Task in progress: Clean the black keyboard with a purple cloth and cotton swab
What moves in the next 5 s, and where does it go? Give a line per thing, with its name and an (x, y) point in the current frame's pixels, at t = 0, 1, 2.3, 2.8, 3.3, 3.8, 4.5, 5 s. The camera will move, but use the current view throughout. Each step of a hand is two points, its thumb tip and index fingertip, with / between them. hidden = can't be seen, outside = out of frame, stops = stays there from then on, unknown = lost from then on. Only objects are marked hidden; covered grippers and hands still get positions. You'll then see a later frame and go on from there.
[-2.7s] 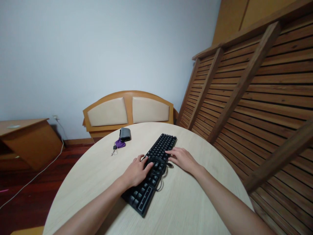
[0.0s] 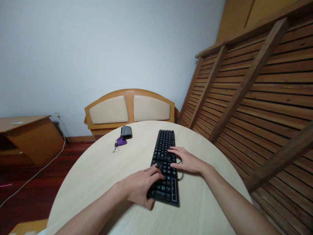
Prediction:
black keyboard: (165, 161) (163, 157) (162, 156) (168, 153) (172, 155) (175, 164) (162, 158) (161, 158)
coiled black keyboard cable: (172, 161) (177, 156) (175, 158) (175, 154) (167, 144) (157, 147) (145, 145) (145, 145)
left hand: (151, 203)/(165, 181) (145, 194)/(155, 175) (142, 192)/(153, 175) (149, 186)/(159, 163) (143, 163)/(147, 155) (140, 155)/(141, 153) (130, 151)/(131, 149) (130, 151)/(130, 150)
right hand: (171, 166)/(168, 151) (183, 152)/(171, 145) (176, 158)/(166, 151) (178, 156)/(171, 150) (175, 151)/(176, 140) (170, 153)/(167, 146) (166, 154)/(170, 137) (164, 156)/(166, 138)

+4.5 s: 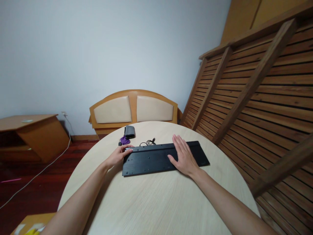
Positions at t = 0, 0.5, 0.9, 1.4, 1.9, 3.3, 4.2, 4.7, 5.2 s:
left hand: (134, 150)/(135, 149) (134, 150)/(134, 149) (134, 150)/(134, 149) (134, 151)/(134, 151) (158, 169)/(158, 151) (152, 175)/(150, 151) (156, 175)/(153, 154) (148, 158)/(146, 144) (137, 151)/(135, 145)
right hand: (169, 154)/(173, 137) (167, 156)/(170, 139) (167, 158)/(168, 142) (170, 153)/(171, 143) (170, 153)/(171, 144) (171, 153)/(172, 143) (163, 176)/(160, 147) (164, 177)/(160, 150) (164, 163)/(161, 146)

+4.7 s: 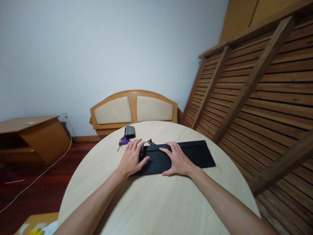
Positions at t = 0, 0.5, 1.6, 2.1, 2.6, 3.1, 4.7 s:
black keyboard: (171, 158) (168, 153) (167, 149) (166, 150) (167, 151) (167, 152) hidden
coiled black keyboard cable: (149, 142) (149, 142) (157, 152) (158, 154) (159, 155) (161, 154) hidden
left hand: (148, 157)/(146, 143) (137, 150)/(135, 145) (151, 174)/(152, 166) (157, 184)/(157, 170) (157, 182)/(159, 171) (154, 166)/(154, 160) (154, 165)/(158, 160)
right hand: (164, 175)/(160, 149) (164, 162)/(161, 145) (177, 153)/(169, 148) (169, 151)/(168, 148) (168, 152)/(169, 149) (174, 147)/(176, 144) unknown

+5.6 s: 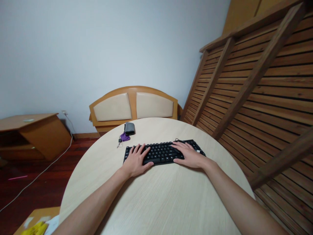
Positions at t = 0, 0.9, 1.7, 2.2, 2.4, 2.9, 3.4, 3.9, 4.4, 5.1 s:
black keyboard: (164, 153) (164, 154) (165, 154) (168, 154) (177, 154) stops
purple cloth: (125, 137) (125, 137) (124, 137) (127, 140) (127, 139) (150, 156) (154, 161) (157, 158) stops
coiled black keyboard cable: (191, 145) (195, 149) (196, 150) (199, 149) (206, 148) (199, 148) stops
left hand: (153, 163)/(150, 147) (123, 143)/(123, 144) (126, 144)/(126, 143) (123, 139)/(126, 138) (124, 137)/(126, 135) (145, 151)/(151, 151) (155, 156)/(156, 151) (157, 155)/(156, 155) (157, 154)/(156, 154) (158, 158)/(158, 154)
right hand: (175, 160)/(171, 146) (170, 156)/(167, 147) (169, 155)/(169, 150) (180, 153)/(174, 150) (185, 150)/(180, 150) (156, 162)/(158, 143) (161, 154)/(158, 153) (165, 147)/(160, 143) (161, 154)/(160, 147) (162, 149)/(163, 148)

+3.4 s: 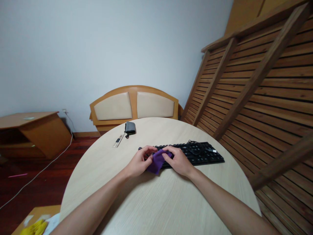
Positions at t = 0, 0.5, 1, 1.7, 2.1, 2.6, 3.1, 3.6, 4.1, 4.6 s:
purple cloth: (157, 161) (159, 158) (157, 159) (160, 159) (157, 160) (164, 161) (156, 156) (155, 159) (160, 157) (158, 157)
left hand: (156, 156)/(157, 151) (158, 155)/(157, 155) (158, 154)/(157, 154) (160, 158)/(159, 154) (158, 154)/(157, 154) (161, 160)/(160, 153) (155, 151)/(155, 149) (154, 150)/(154, 150) (153, 148)/(153, 150) (155, 153)/(154, 151)
right hand: (163, 154)/(159, 153) (166, 147)/(161, 143) (163, 154)/(162, 147) (164, 149)/(164, 148) (161, 157)/(158, 146) (162, 152)/(162, 145) (162, 156)/(159, 149) (160, 159)/(158, 158) (159, 160)/(163, 157) (162, 154)/(162, 153)

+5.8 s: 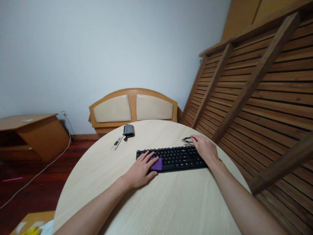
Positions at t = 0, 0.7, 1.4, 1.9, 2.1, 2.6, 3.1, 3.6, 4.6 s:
purple cloth: (156, 164) (156, 163) (140, 148) (141, 151) (141, 152) (142, 153) (142, 153) (137, 154) (135, 155)
coiled black keyboard cable: (189, 140) (181, 139) stops
left hand: (156, 173)/(158, 157) (155, 168)/(158, 159) (137, 149)/(139, 149) (137, 153)/(141, 152) (137, 154)/(140, 152) (138, 155)/(141, 155) (138, 155)/(143, 153) (131, 154)/(137, 153) (131, 158)/(136, 158)
right hand: (193, 138)/(190, 136) (185, 144)/(185, 145) (170, 161)/(167, 150) (170, 157)/(169, 150) (171, 160)/(169, 150) (170, 165)/(167, 150) (170, 169)/(166, 151) (168, 169)/(165, 151) (165, 171)/(161, 150)

